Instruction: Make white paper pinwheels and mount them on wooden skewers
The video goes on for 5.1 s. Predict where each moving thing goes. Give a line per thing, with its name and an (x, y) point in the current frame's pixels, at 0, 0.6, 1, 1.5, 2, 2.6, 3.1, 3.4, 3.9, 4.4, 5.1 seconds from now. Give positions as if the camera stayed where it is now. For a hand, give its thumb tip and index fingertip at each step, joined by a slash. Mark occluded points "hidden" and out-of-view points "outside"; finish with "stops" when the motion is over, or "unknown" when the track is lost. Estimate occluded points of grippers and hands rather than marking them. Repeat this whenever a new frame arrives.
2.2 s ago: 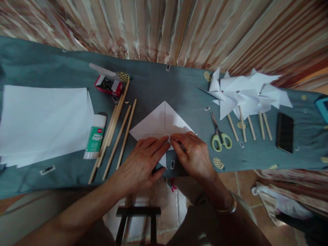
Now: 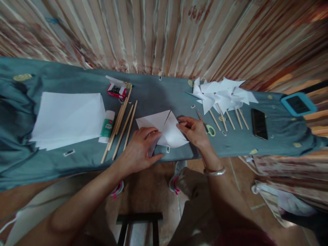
white paper pinwheel sheet: (162, 130) (160, 136) (160, 136) (160, 136) (159, 134) stops
left hand: (162, 154)/(162, 135) (142, 136)/(151, 129) (145, 145)/(160, 140) (144, 146)/(159, 136) (148, 142)/(157, 136) (152, 147)/(157, 134) (152, 147)/(157, 134) (152, 147)/(157, 135) (152, 147)/(158, 135) (157, 149)/(160, 137) (159, 148)/(163, 138)
right hand: (177, 125)/(177, 120) (180, 145)/(179, 141) (170, 161)/(163, 148) (169, 156)/(161, 154) (167, 154)/(162, 154) (166, 144)/(161, 140) (166, 143)/(163, 138) (165, 142)/(163, 138) (165, 142)/(163, 138) (165, 142)/(162, 138) (171, 133)/(169, 129)

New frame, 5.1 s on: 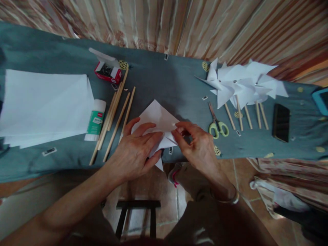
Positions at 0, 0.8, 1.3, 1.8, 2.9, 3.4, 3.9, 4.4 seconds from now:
white paper pinwheel sheet: (161, 131) (162, 133) (171, 135) (168, 139) (166, 132) stops
left hand: (160, 150)/(165, 137) (157, 136)/(161, 124) (154, 145)/(156, 120) (151, 139)/(162, 129) (153, 142)/(168, 131) (148, 138)/(162, 127) (149, 139)/(164, 128) (151, 140)/(166, 130)
right hand: (176, 131)/(174, 126) (173, 121)/(171, 113) (191, 136)/(190, 126) (184, 162)/(177, 146) (174, 144)/(169, 137) (169, 141)/(169, 127) stops

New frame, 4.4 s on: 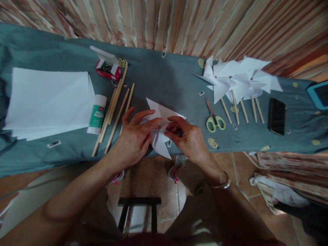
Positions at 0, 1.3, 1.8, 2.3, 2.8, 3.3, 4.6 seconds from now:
white paper pinwheel sheet: (162, 124) (164, 123) (163, 129) (169, 134) (165, 132) (161, 132) (161, 124)
left hand: (150, 133)/(164, 123) (156, 134)/(166, 126) (151, 131)/(164, 121) (157, 150)/(167, 134) (159, 148)/(162, 126) (148, 137)/(150, 119) (152, 130)/(160, 126)
right hand: (166, 132)/(165, 120) (179, 117)/(177, 103) (174, 116)/(173, 106) (200, 132)/(191, 121) (194, 140)/(186, 125) (170, 155)/(171, 136) (164, 141)/(162, 139)

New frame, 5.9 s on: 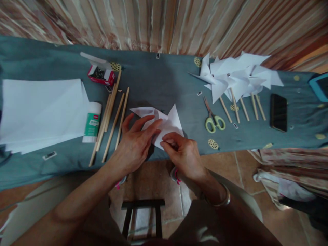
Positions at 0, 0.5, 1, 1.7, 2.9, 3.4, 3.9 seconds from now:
left hand: (151, 138)/(166, 122) (154, 136)/(165, 123) (155, 137)/(167, 125) (154, 135)/(168, 128) (157, 132)/(163, 125) (144, 142)/(141, 112) (139, 122)/(144, 90)
right hand: (163, 143)/(162, 142) (163, 143)/(161, 142) (192, 127)/(187, 126) (185, 128)/(181, 127) (187, 121)/(184, 114) (183, 119)/(180, 102) (184, 125)/(179, 117)

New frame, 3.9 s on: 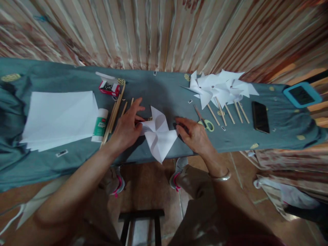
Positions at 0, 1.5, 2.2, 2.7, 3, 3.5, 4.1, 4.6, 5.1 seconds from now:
white paper pinwheel sheet: (157, 133) (154, 142) (153, 141) (151, 140) (152, 141) (153, 140) (153, 138) stops
left hand: (140, 124)/(144, 99) (151, 140)/(152, 126) (149, 142)/(152, 123) (148, 142)/(152, 124) (151, 141)/(151, 123) (152, 139)/(154, 129) (149, 140)/(155, 135) (148, 140)/(155, 135) (150, 138)/(156, 133)
right hand: (178, 126)/(173, 121) (176, 151)/(167, 150) (170, 154)/(166, 152) (167, 150)/(163, 147) (165, 156)/(159, 153) (150, 162)/(148, 164) (154, 158)/(150, 161) (156, 154)/(155, 156) (157, 151)/(154, 154)

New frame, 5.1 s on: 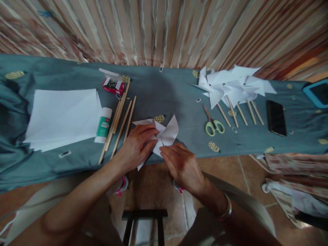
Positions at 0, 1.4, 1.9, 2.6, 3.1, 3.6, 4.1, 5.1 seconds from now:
left hand: (156, 140)/(161, 134) (155, 139)/(159, 140) (156, 141)/(160, 143) (159, 141)/(159, 144) (158, 138)/(157, 127) (159, 137)/(152, 107) (159, 138)/(148, 105) (162, 138)/(145, 106)
right hand: (164, 154)/(159, 156) (162, 155)/(160, 156) (162, 155)/(159, 155) (181, 135)/(176, 131) (165, 135)/(177, 117) (160, 140)/(173, 115) (160, 139)/(168, 115) (161, 138)/(161, 118)

